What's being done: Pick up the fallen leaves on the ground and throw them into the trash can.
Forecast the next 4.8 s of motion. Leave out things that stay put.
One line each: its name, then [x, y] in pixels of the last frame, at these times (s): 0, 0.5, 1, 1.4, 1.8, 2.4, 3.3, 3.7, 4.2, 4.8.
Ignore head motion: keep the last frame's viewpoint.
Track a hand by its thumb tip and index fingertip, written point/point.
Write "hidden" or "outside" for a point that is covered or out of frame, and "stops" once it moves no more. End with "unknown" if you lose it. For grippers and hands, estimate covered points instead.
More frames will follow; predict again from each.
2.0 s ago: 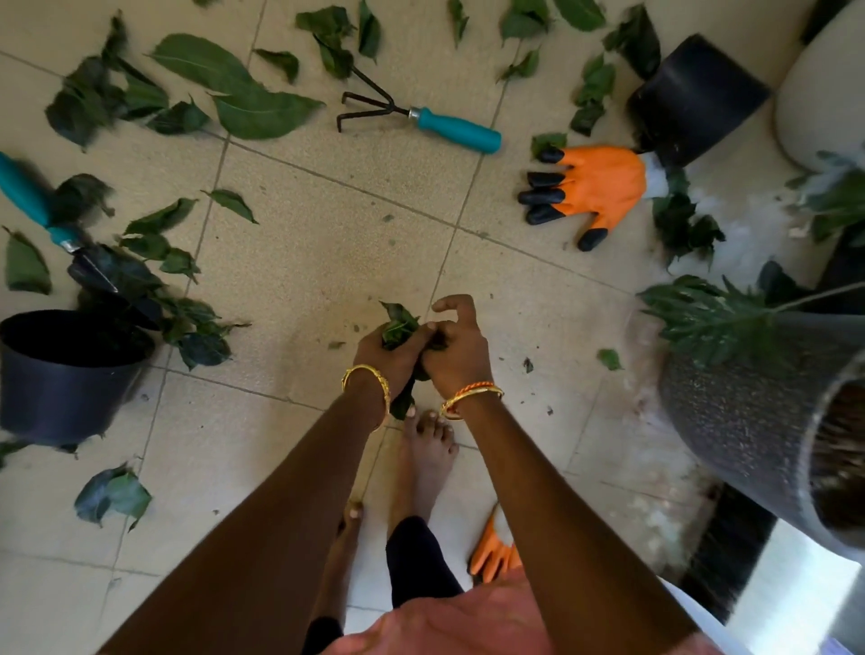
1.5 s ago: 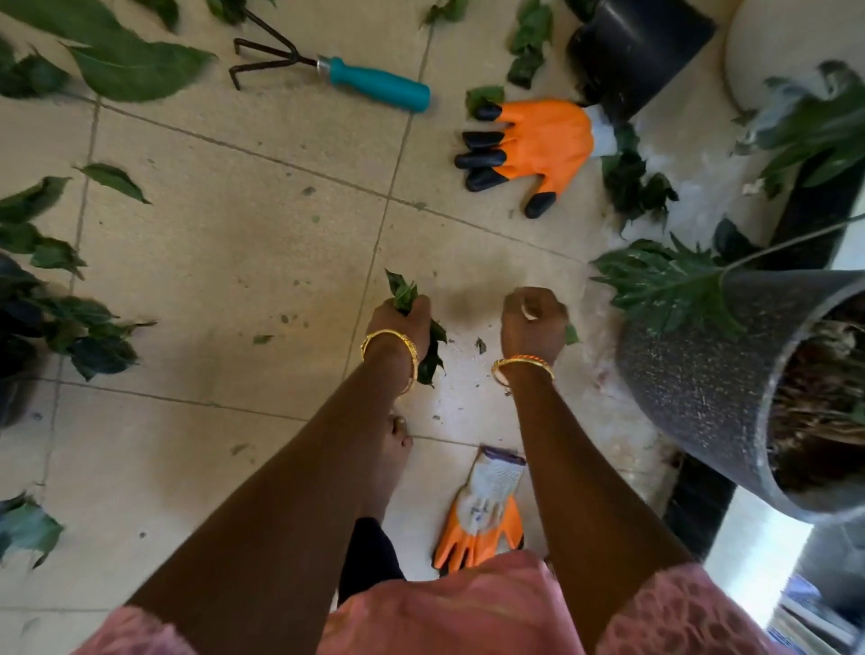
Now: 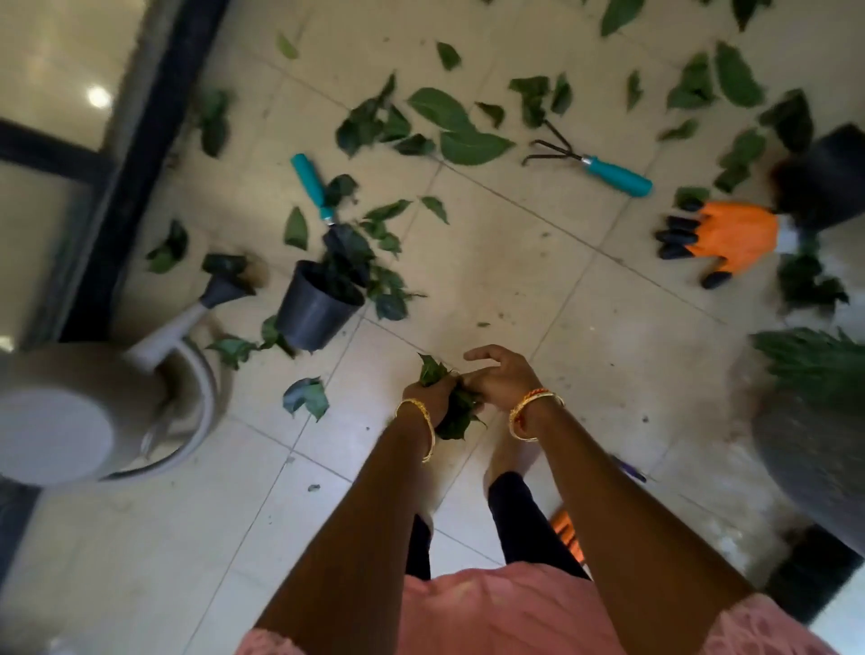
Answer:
bunch of green leaves: [450, 398] [344, 433] [260, 465] [272, 462] [246, 444] [247, 436] [258, 429] [276, 428] [262, 401] [269, 405]
small black plastic pot: [319, 305] [319, 305] [319, 305] [319, 305] [319, 305] [319, 305] [319, 305] [319, 305] [319, 305] [294, 313]
left hand: [460, 380]/[450, 396] [340, 415]/[339, 427] [261, 444]/[264, 458] [265, 430]/[277, 449] [246, 423]/[244, 435] [242, 427]/[244, 427] [246, 413]/[258, 415] [270, 411]/[271, 414] [242, 376]/[272, 385] [266, 376]/[276, 391]
right hand: [464, 386]/[463, 363] [336, 406]/[332, 404] [306, 405]/[279, 383] [307, 415]/[306, 409] [256, 434]/[254, 438] [232, 367]/[226, 340] [253, 368]/[248, 363] [280, 340]/[264, 342] [250, 382]/[251, 382] [323, 298]/[326, 296]

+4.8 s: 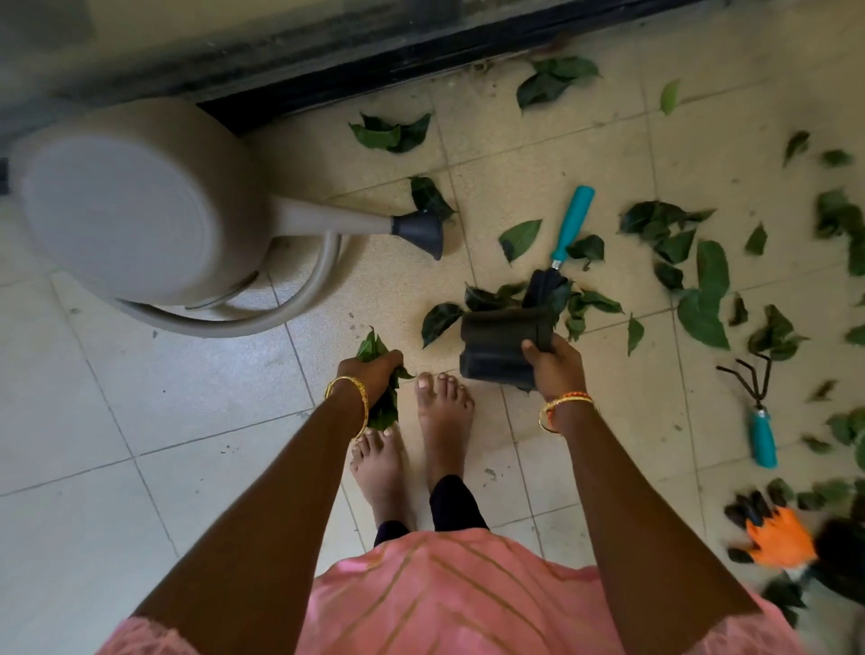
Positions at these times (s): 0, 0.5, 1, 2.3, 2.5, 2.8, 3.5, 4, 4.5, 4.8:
bunch of green leaves: [380, 384] [396, 373] [389, 350] [435, 317] [441, 311] [447, 301] [471, 319] [468, 326] [487, 329] [516, 345]
small black plastic pot: [507, 346] [548, 449] [571, 448] stops
left hand: [406, 358]/[392, 372] [421, 355]/[404, 365] [411, 331]/[396, 343] [455, 296]/[439, 296] [461, 291]/[447, 296] [468, 283]/[454, 286] [492, 300]/[484, 310] [504, 313]/[488, 323] [524, 315]/[508, 326] [549, 328]/[528, 334]
right hand: [525, 345]/[523, 341] [570, 399]/[593, 394] [434, 324]/[464, 288] [519, 302]/[516, 285] [511, 293]/[510, 286] [501, 267]/[497, 261] [499, 322]/[525, 294] [548, 306]/[592, 284] [566, 330]/[573, 317] [536, 345]/[537, 327]

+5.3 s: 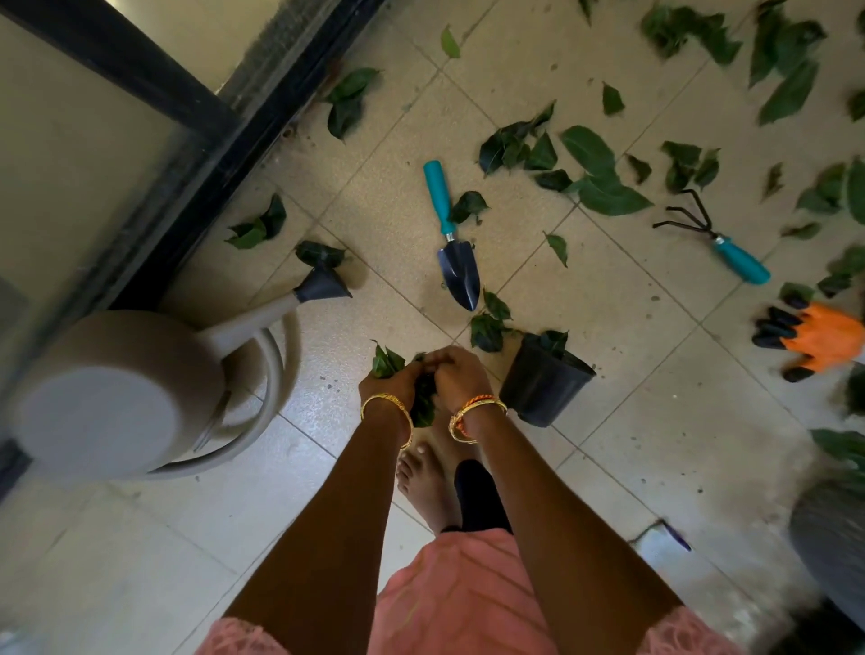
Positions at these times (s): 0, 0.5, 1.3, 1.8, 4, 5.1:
bunch of green leaves: [411, 384] [402, 365] [433, 393] [464, 380] outside hidden
left hand: [427, 362]/[407, 369] [411, 348]/[405, 355] [474, 360]/[453, 372] [476, 353]/[462, 362] [355, 607]/[362, 618] unknown
right hand: [439, 374]/[428, 360] [466, 347]/[490, 300] [451, 375]/[438, 367] [524, 341]/[526, 336] [438, 541]/[441, 522] unknown

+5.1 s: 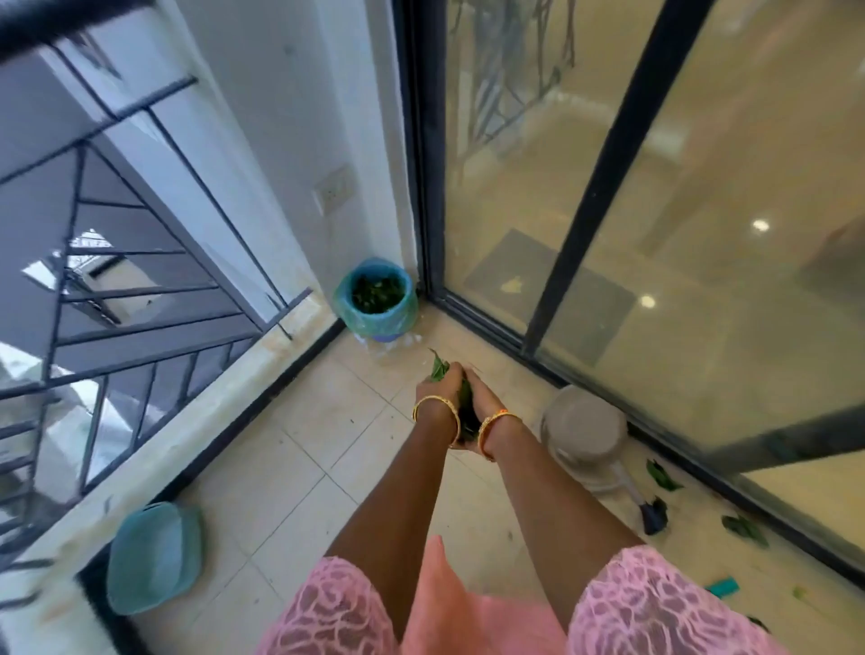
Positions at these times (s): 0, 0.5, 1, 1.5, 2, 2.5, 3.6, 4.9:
bunch of green leaves: [458, 394] [352, 305] [322, 236] [353, 247] [365, 268] [367, 277] [360, 239] hidden
left hand: [459, 361]/[455, 383] [336, 260]/[351, 308] [332, 232]/[346, 250] [358, 265]/[362, 274] [360, 293]/[357, 291] [366, 284]/[372, 286] [445, 304]/[444, 311] [704, 513]/[690, 502]
right hand: [460, 367]/[434, 391] [360, 300]/[349, 317] [331, 241]/[337, 264] [364, 260]/[371, 270] [389, 274]/[386, 283] [373, 294]/[380, 294] [451, 335]/[448, 336] [716, 560]/[705, 561]

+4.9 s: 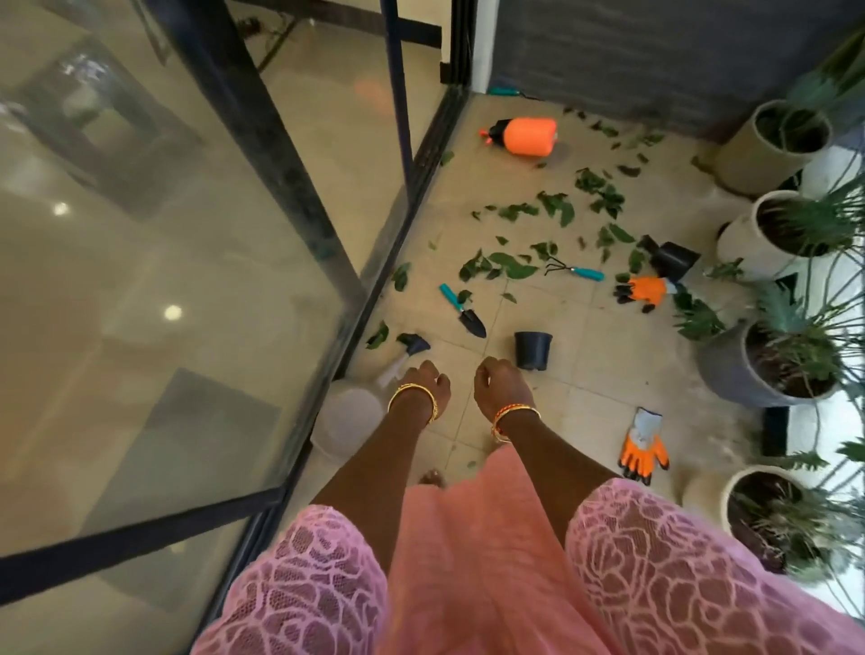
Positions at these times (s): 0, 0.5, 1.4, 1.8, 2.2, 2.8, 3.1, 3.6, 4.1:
handful of dark green leaves: hidden [406, 336] [406, 336] [394, 332] [381, 328] [384, 335] [398, 323] [428, 313] [436, 304]
left hand: [442, 373]/[431, 376] [434, 311]/[429, 319] [386, 352]/[385, 355] [387, 334]/[390, 337] [369, 348]/[376, 354] [371, 348]/[375, 340] [390, 319]/[402, 320] [425, 298]/[432, 305] [438, 293]/[441, 301]
right hand: [481, 369]/[481, 372] [486, 298]/[485, 306] [406, 335]/[411, 328] [395, 332]/[395, 331] [383, 335]/[378, 334] [386, 338]/[387, 336] [399, 329]/[402, 324] [443, 295]/[445, 291] [474, 297]/[466, 286]

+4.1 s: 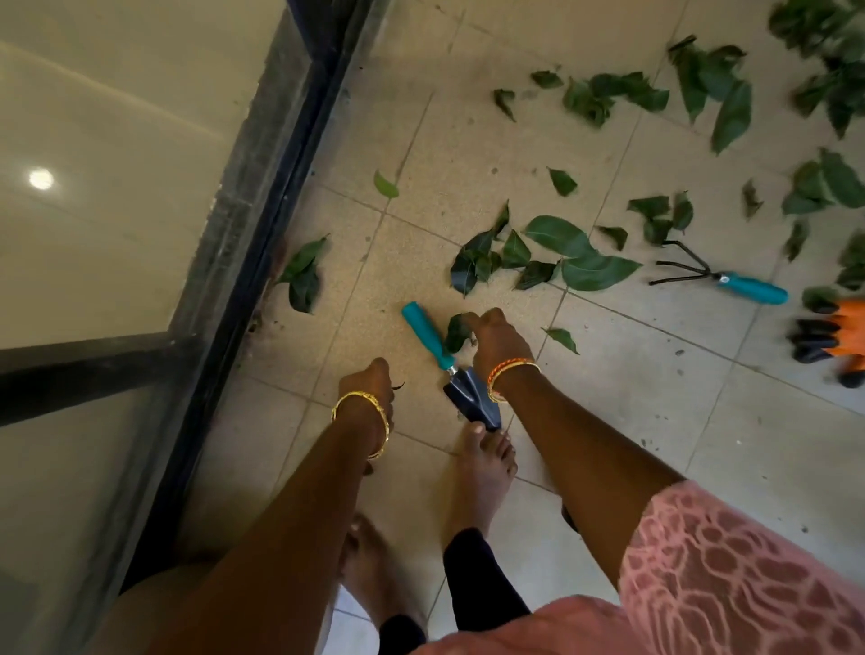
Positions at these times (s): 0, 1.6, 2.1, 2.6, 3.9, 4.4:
handful of dark green leaves: [384, 398] hidden [478, 329] hidden [350, 283] [348, 292]
right hand: [483, 352]/[463, 315] [557, 337]/[567, 318] [480, 338]/[488, 328] [405, 299]/[404, 283] [395, 209]/[399, 204] [389, 224]/[387, 222]

